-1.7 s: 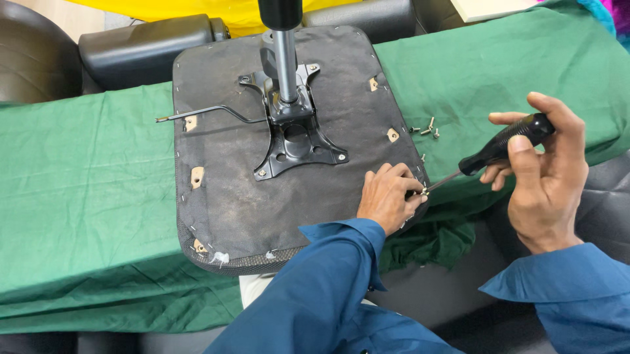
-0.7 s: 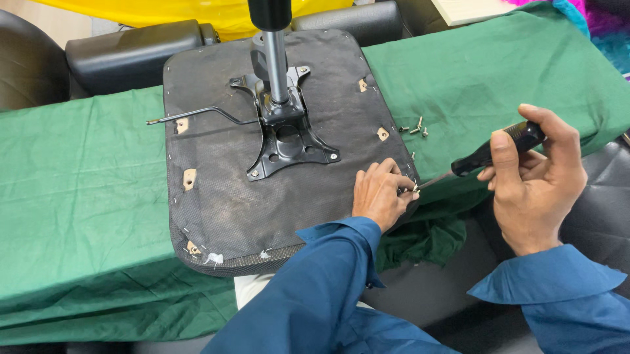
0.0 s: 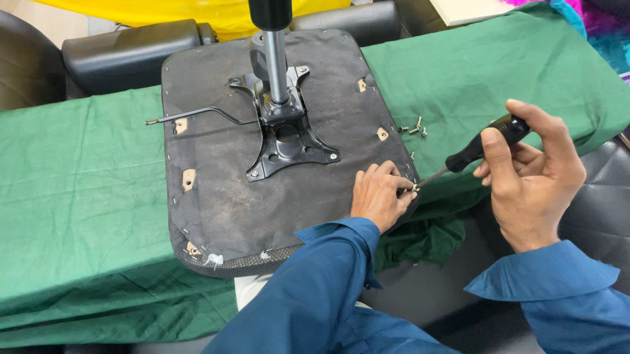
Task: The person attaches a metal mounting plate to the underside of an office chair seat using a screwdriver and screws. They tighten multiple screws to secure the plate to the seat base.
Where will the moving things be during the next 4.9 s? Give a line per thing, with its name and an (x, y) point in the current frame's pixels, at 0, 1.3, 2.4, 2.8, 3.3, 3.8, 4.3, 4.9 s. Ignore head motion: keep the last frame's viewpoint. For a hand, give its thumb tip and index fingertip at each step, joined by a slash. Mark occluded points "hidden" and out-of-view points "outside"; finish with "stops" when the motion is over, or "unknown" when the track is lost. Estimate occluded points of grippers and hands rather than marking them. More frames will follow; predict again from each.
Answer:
black-handled screwdriver: (472, 151) (473, 152) (474, 152) (474, 153) (469, 157) (464, 159) (474, 156) (469, 164)
small silver screw: (413, 189) (414, 189) (423, 195) (424, 197) (421, 195) stops
left hand: (413, 195)/(413, 187) (412, 195)/(412, 188) (327, 167)/(329, 160) (249, 181)/(225, 154) stops
right hand: (488, 135)/(511, 103) (496, 139)/(510, 101) (483, 128)/(501, 97) (480, 131)/(503, 101) (481, 145)/(500, 113) (479, 148)/(495, 120) (499, 141)/(512, 115) (484, 147)/(500, 123)

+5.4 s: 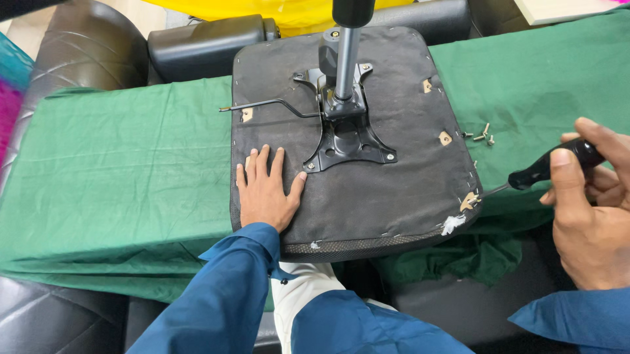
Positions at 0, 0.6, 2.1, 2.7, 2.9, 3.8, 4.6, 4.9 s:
right hand: (564, 162)/(586, 128) (552, 158)/(572, 139) (595, 168)/(600, 129) (584, 165)/(595, 130) (567, 152)/(581, 130) (568, 159)/(582, 126) (552, 151)/(567, 131) (559, 162)/(577, 121)

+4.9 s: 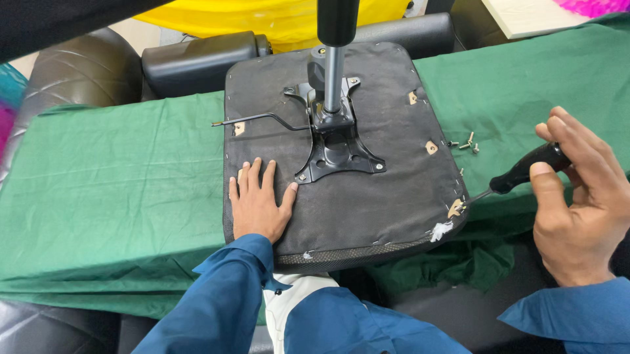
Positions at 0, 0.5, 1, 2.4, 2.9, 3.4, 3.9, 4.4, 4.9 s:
left hand: (294, 187)/(270, 161) (293, 185)/(269, 160) (294, 203)/(271, 175) stops
right hand: (538, 169)/(552, 131) (539, 165)/(548, 139) (549, 159)/(559, 133) (551, 167)/(552, 132) (549, 162)/(547, 135) (541, 157)/(542, 144) (536, 154)/(549, 139) (545, 157)/(554, 128) (563, 163)/(562, 123)

